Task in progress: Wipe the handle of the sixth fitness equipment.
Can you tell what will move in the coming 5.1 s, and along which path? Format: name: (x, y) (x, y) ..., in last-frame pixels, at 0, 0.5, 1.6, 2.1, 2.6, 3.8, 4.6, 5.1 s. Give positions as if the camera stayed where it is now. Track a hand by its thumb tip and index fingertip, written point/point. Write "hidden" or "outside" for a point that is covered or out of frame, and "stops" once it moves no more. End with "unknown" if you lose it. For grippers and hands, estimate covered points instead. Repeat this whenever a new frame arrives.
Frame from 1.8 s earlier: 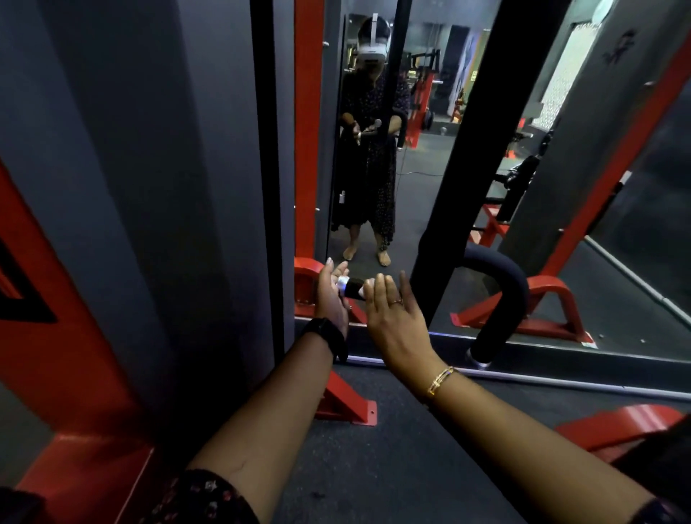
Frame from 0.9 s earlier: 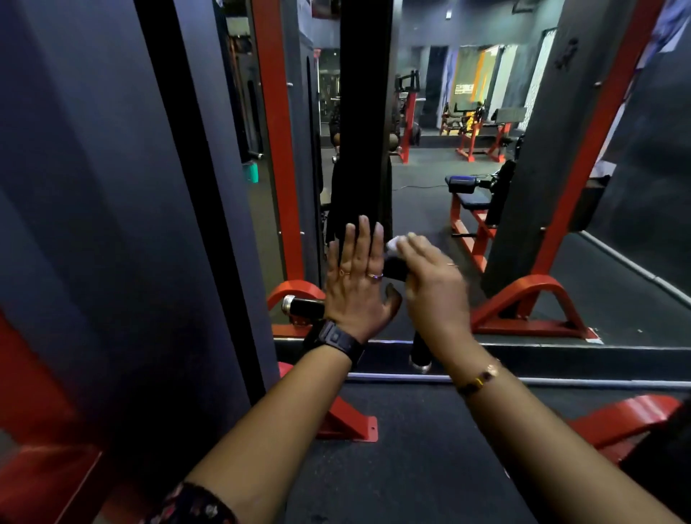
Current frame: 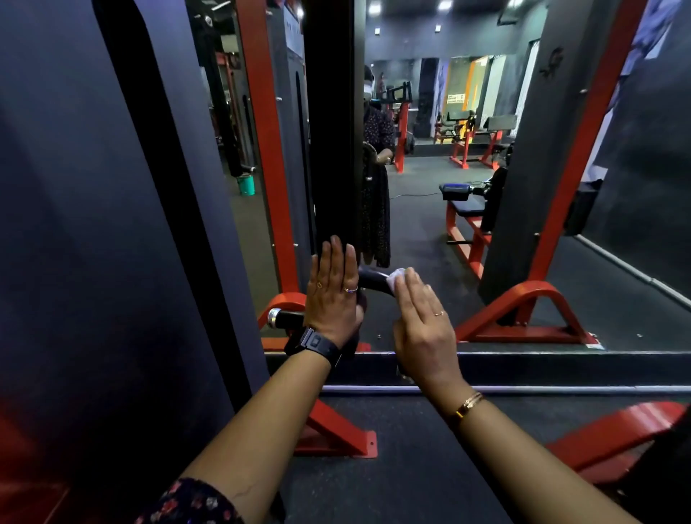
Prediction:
white wet wipe: (396, 278) (396, 270) hidden hidden (381, 266) (399, 338) (395, 328) (397, 350)
left hand: (355, 291)/(345, 237) (358, 287)/(348, 236) (363, 283)/(347, 237) (357, 291)/(348, 237) (355, 291)/(349, 235) (371, 309)/(399, 260) (377, 320)/(398, 265) (380, 325)/(396, 267)
right hand: (411, 308)/(405, 273) (393, 293)/(403, 266) (399, 301)/(377, 280) (402, 306)/(383, 286) (391, 298)/(387, 262) (427, 351)/(400, 332) (427, 347)/(400, 327) (434, 365)/(407, 346)

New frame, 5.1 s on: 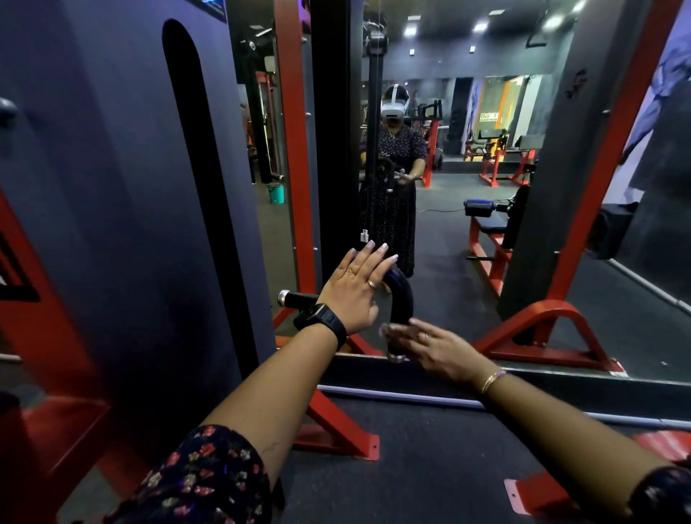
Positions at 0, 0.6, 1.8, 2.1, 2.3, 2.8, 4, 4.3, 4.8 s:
white wet wipe: (385, 332) (429, 377) (416, 299) (401, 267) (398, 262) hidden (389, 311) (389, 369) (398, 367)
left hand: (369, 306)/(387, 257) (372, 308)/(388, 257) (366, 300)/(385, 251) (377, 292)/(386, 245) (376, 291)/(383, 245) (370, 307)/(386, 247) (373, 306)/(390, 251) (373, 309)/(413, 271) (373, 307)/(410, 271)
right hand: (416, 347)/(394, 329) (430, 378)/(432, 367) (398, 334)/(422, 301) (400, 290)/(413, 264) (394, 298)/(408, 262) (401, 275)/(390, 253) (400, 318)/(389, 313) (393, 374)/(383, 358) (424, 352)/(395, 349)

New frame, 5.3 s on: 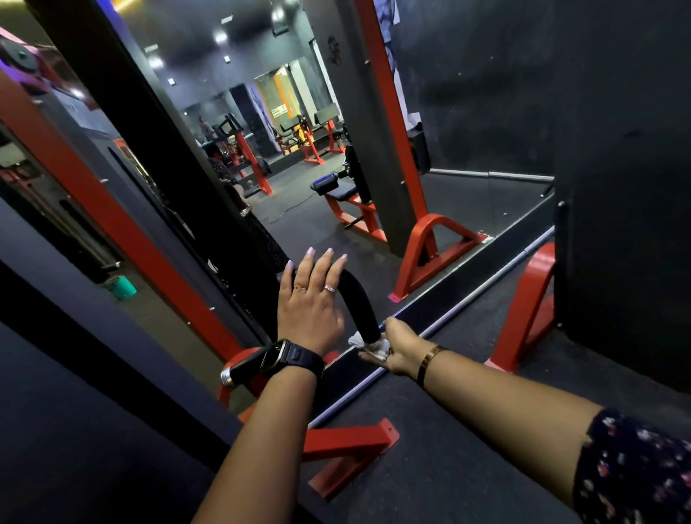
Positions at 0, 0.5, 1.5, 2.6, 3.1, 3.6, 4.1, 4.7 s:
white wet wipe: (373, 346) (383, 322) (369, 296) (277, 258) (294, 250) (328, 296) (343, 316) (380, 334)
left hand: (326, 310)/(335, 257) (323, 306)/(335, 251) (296, 293)/(305, 251) (280, 292)/(252, 253) (300, 308)/(255, 253) (299, 299)/(301, 258) (298, 298)/(308, 260) (303, 293)/(307, 258)
right hand: (385, 329)/(364, 338) (370, 346)/(383, 317) (372, 308)/(375, 281) (296, 286)/(279, 265) (311, 281)/(291, 259) (367, 299)/(337, 296) (371, 317)/(351, 314) (407, 340)/(387, 328)

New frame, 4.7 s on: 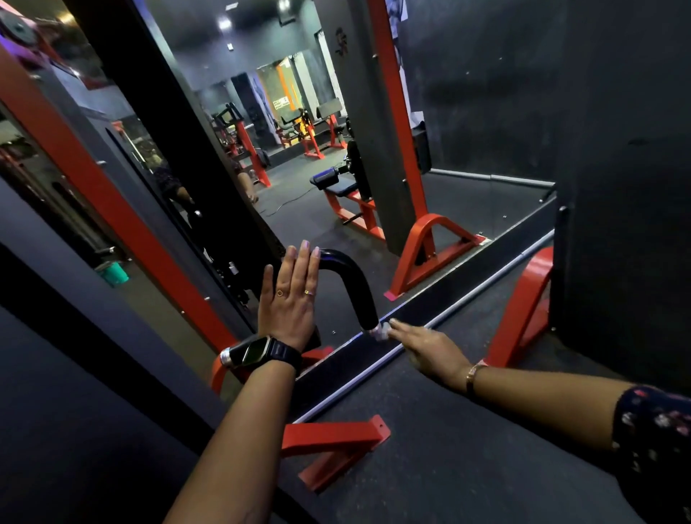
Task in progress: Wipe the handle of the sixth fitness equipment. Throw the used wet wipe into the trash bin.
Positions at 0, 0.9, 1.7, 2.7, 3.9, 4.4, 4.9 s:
white wet wipe: (381, 331) (386, 306) (413, 346) hidden hidden hidden hidden
left hand: (307, 285)/(313, 249) (303, 296)/(305, 255) (367, 356)/(370, 348) unknown
right hand: (409, 337)/(388, 324) (388, 304)/(380, 299) (417, 328)/(409, 336) unknown

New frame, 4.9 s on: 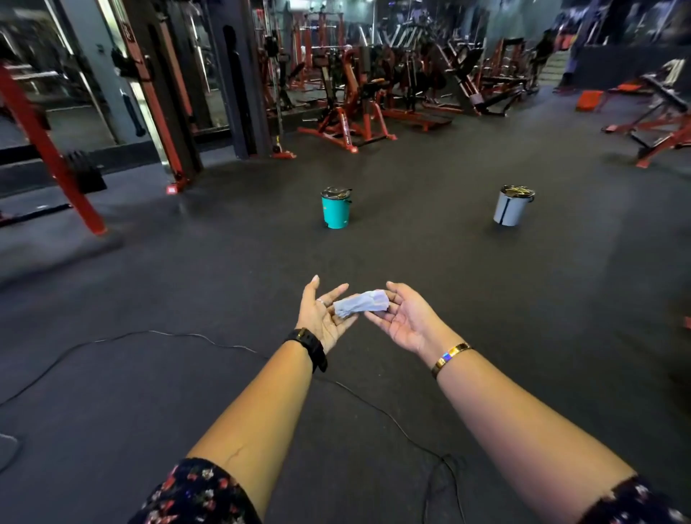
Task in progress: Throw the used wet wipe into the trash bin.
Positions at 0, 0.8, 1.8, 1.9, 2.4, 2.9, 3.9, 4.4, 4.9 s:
white wet wipe: (361, 303) (359, 210) (306, 167) (306, 165) (310, 148) (308, 133) (327, 123) stops
left hand: (322, 278)/(352, 289) (334, 180)/(354, 190) (283, 141)/(297, 148) (283, 139)/(297, 146) (292, 123)/(303, 130) (290, 111)/(300, 117) (312, 102)/(319, 109) stops
right hand: (383, 288)/(373, 294) (376, 184)/(368, 191) (312, 144)/(308, 151) (312, 143)/(308, 149) (316, 124)/(311, 131) (312, 113)/(307, 117) (328, 105)/(323, 110) stops

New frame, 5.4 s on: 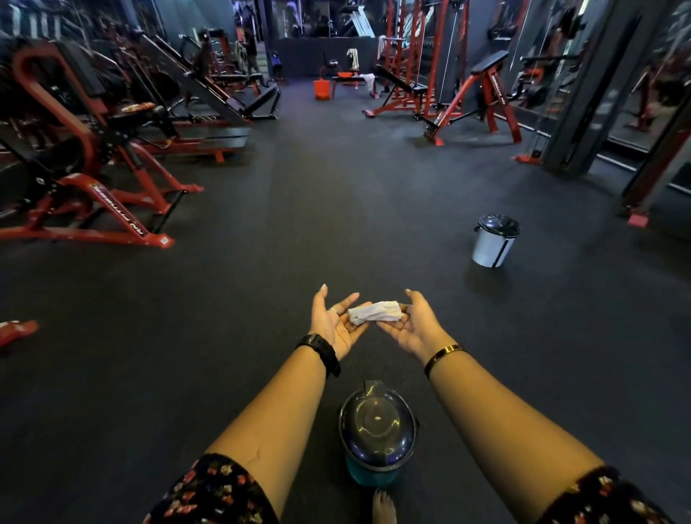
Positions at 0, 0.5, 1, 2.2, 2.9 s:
white wet wipe: (375, 312) (373, 307) (380, 343) (373, 419) (373, 419)
left hand: (330, 286)/(361, 299) (329, 280)/(360, 292) (338, 313)/(366, 327) (357, 365)/(372, 384) (354, 286)/(366, 293)
right hand: (401, 291)/(383, 304) (396, 287)/(382, 298) (397, 318)/(382, 333) (404, 369)/(399, 376) (457, 305)/(447, 295)

